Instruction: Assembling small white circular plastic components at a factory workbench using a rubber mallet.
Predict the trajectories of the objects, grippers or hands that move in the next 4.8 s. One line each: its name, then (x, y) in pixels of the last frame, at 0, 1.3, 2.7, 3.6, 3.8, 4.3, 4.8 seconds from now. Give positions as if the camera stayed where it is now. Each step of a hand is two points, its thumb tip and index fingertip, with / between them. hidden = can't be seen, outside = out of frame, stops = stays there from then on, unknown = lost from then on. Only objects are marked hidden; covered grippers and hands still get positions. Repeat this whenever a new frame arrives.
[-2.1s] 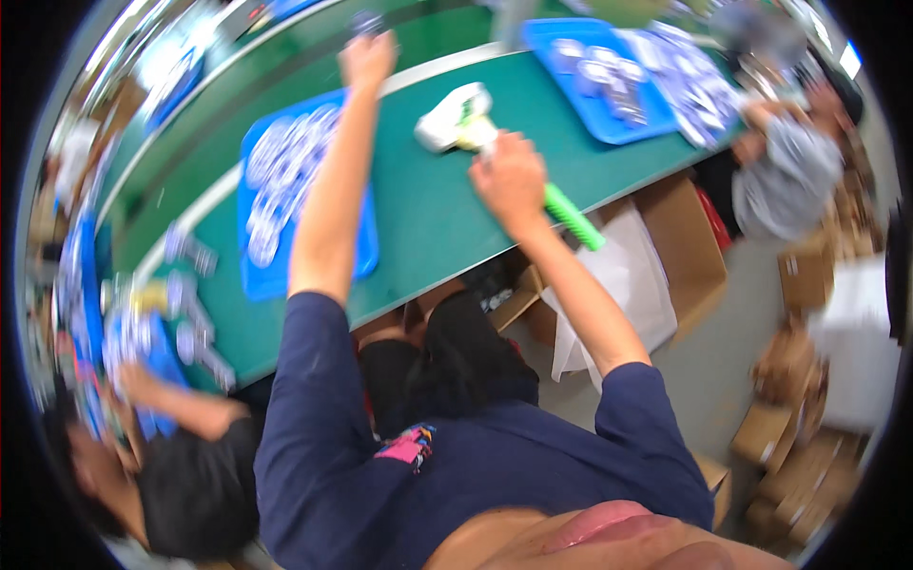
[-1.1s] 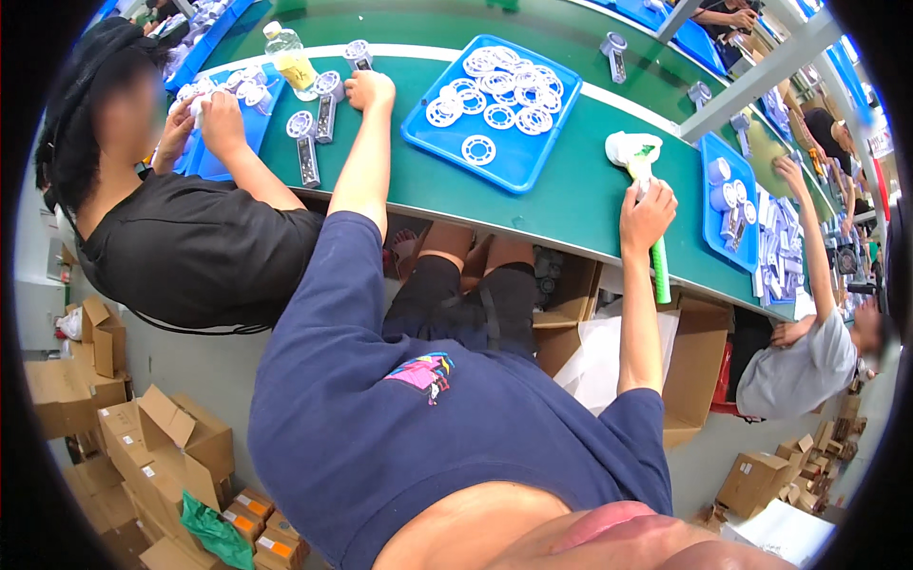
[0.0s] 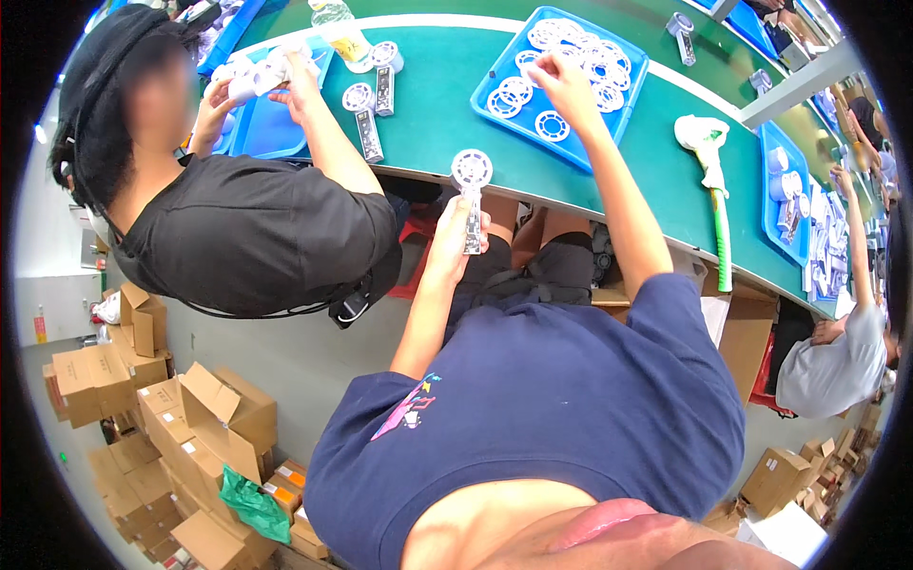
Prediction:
white handheld fan body: (472, 194) (546, 195) (535, 202) (534, 199) (528, 200) stops
white slotted plastic ring: (552, 125) (552, 125) (576, 123) (645, 181) (575, 174) (541, 177) (538, 181)
white slotted plastic ring: (532, 68) (563, 176) hidden hidden hidden hidden hidden
left hand: (464, 196)/(478, 199) (552, 200)/(552, 211) (524, 198)/(543, 215) (523, 194)/(532, 209) (523, 197)/(529, 214) (523, 192)/(529, 213) (531, 194)/(527, 220)
right hand: (529, 74)/(532, 72) (571, 185)/(582, 169) (583, 128)/(582, 114) (632, 190)/(653, 170) (580, 194)/(586, 153) (551, 197)/(540, 156) (557, 198)/(557, 149)

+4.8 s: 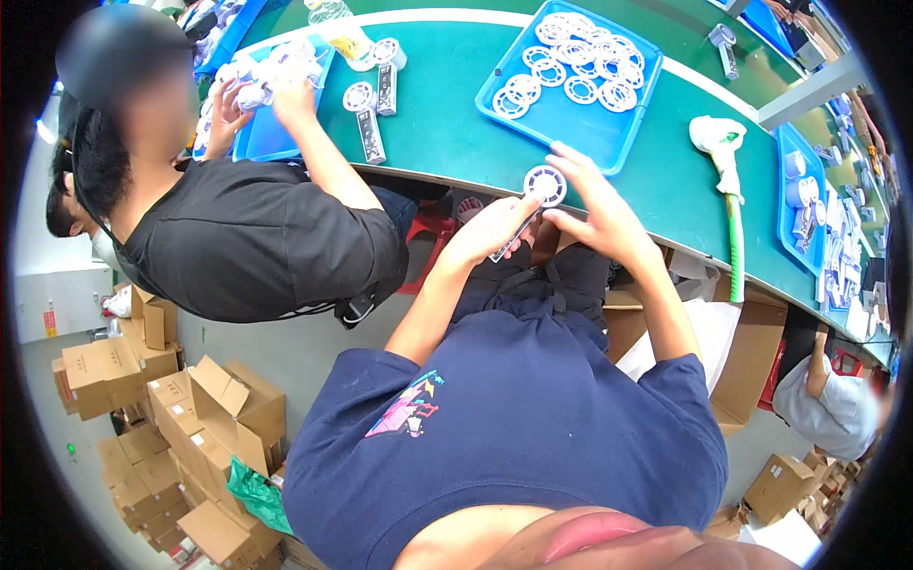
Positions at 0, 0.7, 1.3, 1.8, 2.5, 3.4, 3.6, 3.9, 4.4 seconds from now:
green-handled mallet with white wrapped head: (730, 190) (674, 204) (617, 208) (608, 152) (622, 203) (608, 218) (608, 242) (625, 257) (656, 202)
white handheld fan body: (531, 208) (537, 208) (533, 207) (536, 208) (558, 207) (556, 229) (569, 189) (562, 204) (562, 202)
white slotted plastic ring: (545, 185) (548, 187) (545, 186) (546, 188) hidden hidden (570, 172) (567, 181) (568, 180)
left hand: (537, 200)/(533, 226) (541, 202)/(532, 230) (542, 201)/(529, 230) (555, 221)/(541, 228) (574, 216)/(570, 215) (572, 229)/(571, 227) (571, 231)/(575, 237) (571, 229)/(568, 235) (569, 229)/(563, 237)
right hand: (563, 205)/(564, 154) (668, 194)/(664, 192) (612, 211)/(617, 200) (588, 155)/(603, 167) (589, 208)/(620, 188) (582, 230)/(613, 201) (584, 254)/(613, 219) (599, 265)/(621, 237) (636, 213)/(645, 203)

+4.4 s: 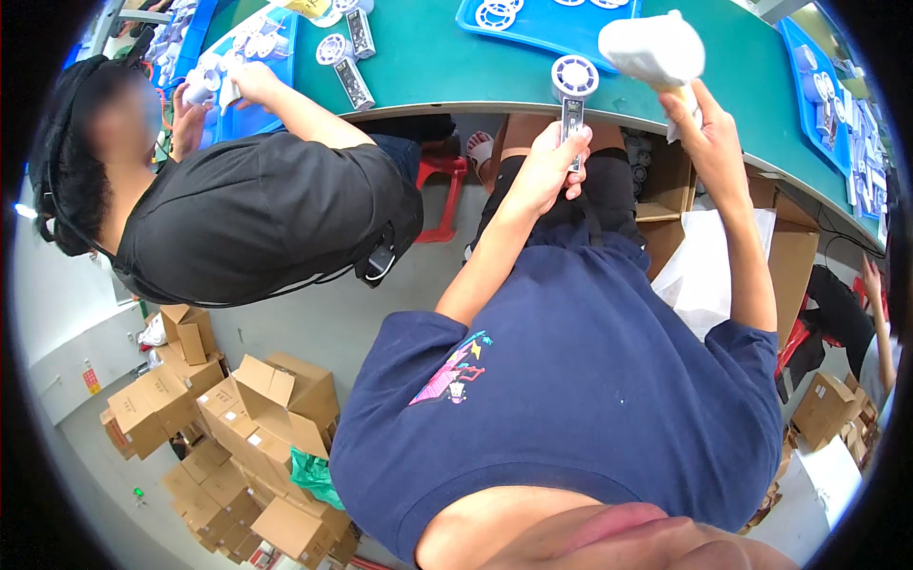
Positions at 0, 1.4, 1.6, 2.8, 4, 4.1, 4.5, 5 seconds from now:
green-handled mallet with white wrapped head: (675, 93) (725, 63) (729, 79) stops
white handheld fan body: (573, 104) (527, 49) (550, 10) (598, 23) outside outside outside outside
white handheld fan body: (345, 71) (345, 71) (345, 71) (345, 71) (345, 71) (339, 69) (352, 65) (459, 85)
white slotted plastic ring: (575, 76) hidden (492, 23) (543, 11) hidden hidden hidden hidden
left hand: (587, 131)/(583, 142) (499, 111)/(532, 118) (509, 78)/(544, 83) (580, 58)/(567, 60) (381, 63)/(339, 71) (369, 75)/(337, 89) (385, 67)/(374, 81) (480, 110)/(462, 104)
right hand: (657, 101)/(664, 92) (720, 58)/(735, 49) (701, 52)/(713, 44) (628, 99)/(603, 113) outside outside outside (544, 7)/outside

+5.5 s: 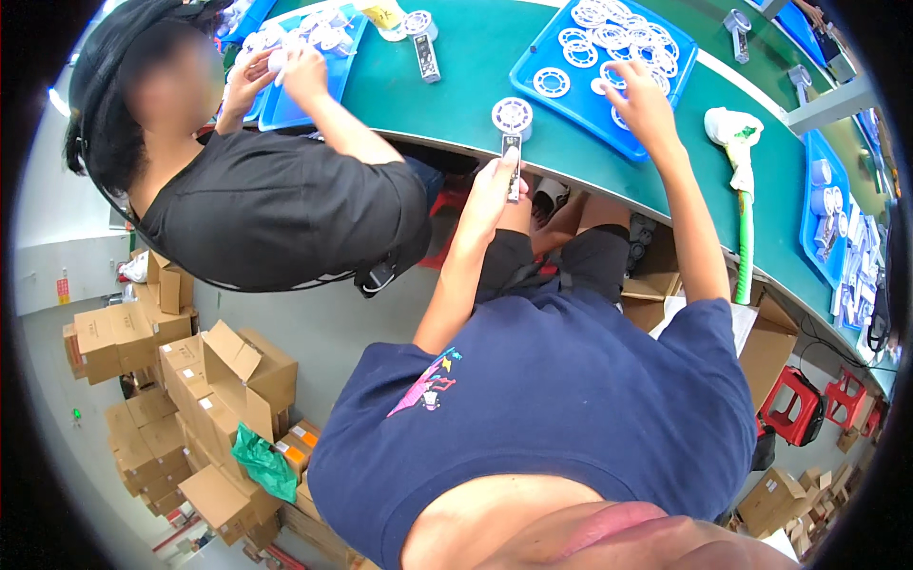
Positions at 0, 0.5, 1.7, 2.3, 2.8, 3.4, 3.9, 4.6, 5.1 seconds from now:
white handheld fan body: (511, 141) (519, 146) (537, 154) (534, 160) (529, 159) (528, 160) (542, 170) stops
white slotted plastic ring: (611, 81) (572, 89) (549, 125) (541, 132) hidden hidden hidden hidden hidden
white slotted plastic ring: hidden hidden (629, 117) (629, 117) (653, 105) (679, 163) (555, 146) stops
left hand: (510, 155)/(524, 166) (508, 148)/(530, 160) (533, 155)/(542, 170) (524, 162)/(541, 173) (515, 161)/(542, 172) (515, 163)/(544, 175) (528, 166)/(555, 184) (533, 162)/(553, 183) (536, 160)/(552, 185)
right hand: (608, 86)/(614, 69) (575, 81)/(572, 79) (557, 131)/(563, 118) (550, 136)/(562, 126) (661, 107)/(660, 107) (671, 173)/(694, 155) (560, 164)/(570, 120) (552, 163)/(562, 130) (551, 161)/(564, 130)

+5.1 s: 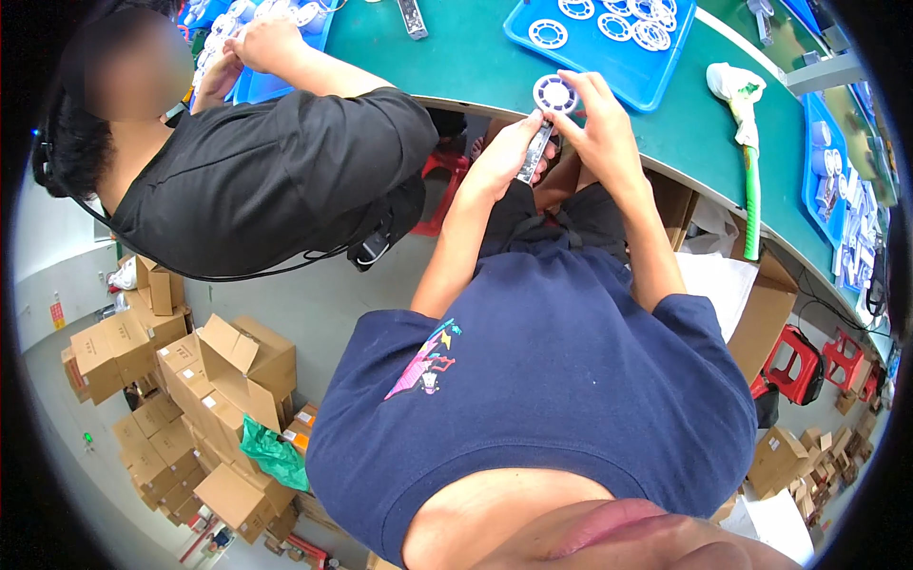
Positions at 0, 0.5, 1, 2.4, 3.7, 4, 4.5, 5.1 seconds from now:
green-handled mallet with white wrapped head: (749, 141) (749, 141) (749, 141) (616, 140) (601, 43) (584, 53) (623, 157) (662, 160)
left hand: (534, 111)/(553, 137) (534, 101)/(550, 135) (526, 98)/(535, 128) (532, 98)/(544, 133) (552, 102)/(555, 135) (575, 138)/(562, 140) (588, 137)/(587, 121) (581, 143)/(579, 154)
right hand: (553, 111)/(565, 78) (556, 110)/(570, 80) (542, 109)/(559, 75) (598, 127)/(609, 123) (589, 16)/(602, 41) (566, 52)/(590, 48) (602, 160)/(624, 134) (642, 166)/(650, 149)

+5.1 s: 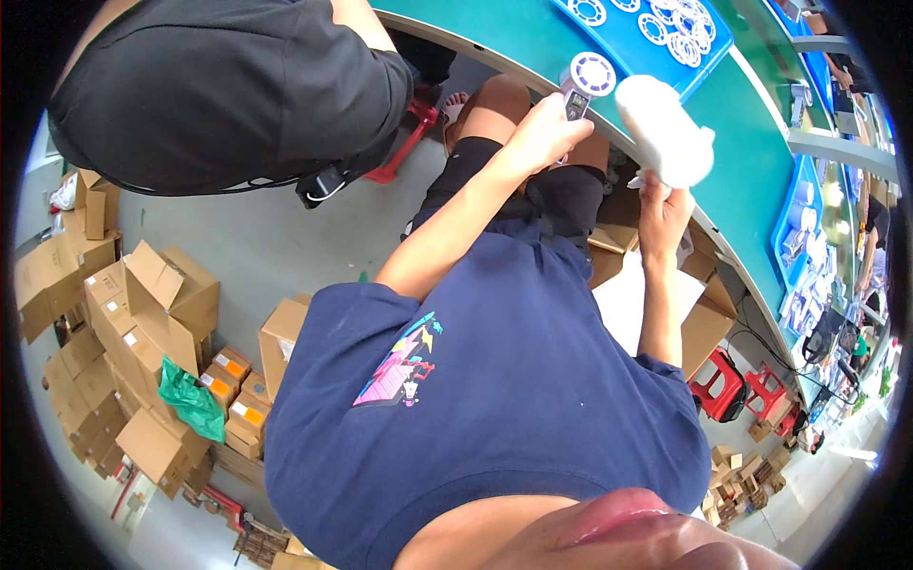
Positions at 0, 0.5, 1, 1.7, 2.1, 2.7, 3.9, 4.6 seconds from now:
green-handled mallet with white wrapped head: (663, 164) (680, 104) (668, 70) (744, 175) stops
white handheld fan body: (581, 97) (581, 92) (597, 98) (689, 67) (796, 39) (757, 7) (768, 27) (768, 27)
white handheld fan body: outside outside outside outside outside outside (536, 57) (547, 63)
white slotted plastic ring: (592, 74) (589, 73) (586, 74) (645, 34) hidden hidden hidden hidden
white slotted plastic ring: hidden hidden hidden hidden hidden hidden (698, 38) (601, 37)
left hand: (586, 123)/(580, 133) (579, 123)/(570, 124) (569, 120)/(557, 116) (648, 76)/(629, 61) (694, 25)/outside outside (521, 99)/(502, 82) (542, 66)/(549, 82)
right hand: (643, 163)/(652, 149) (686, 99)/(665, 105) (653, 63)/(652, 77) (728, 133)/(733, 132) (722, 55)/(711, 63) (733, 13)/(738, 30) (709, 35)/(704, 35) (589, 42)/(601, 29)

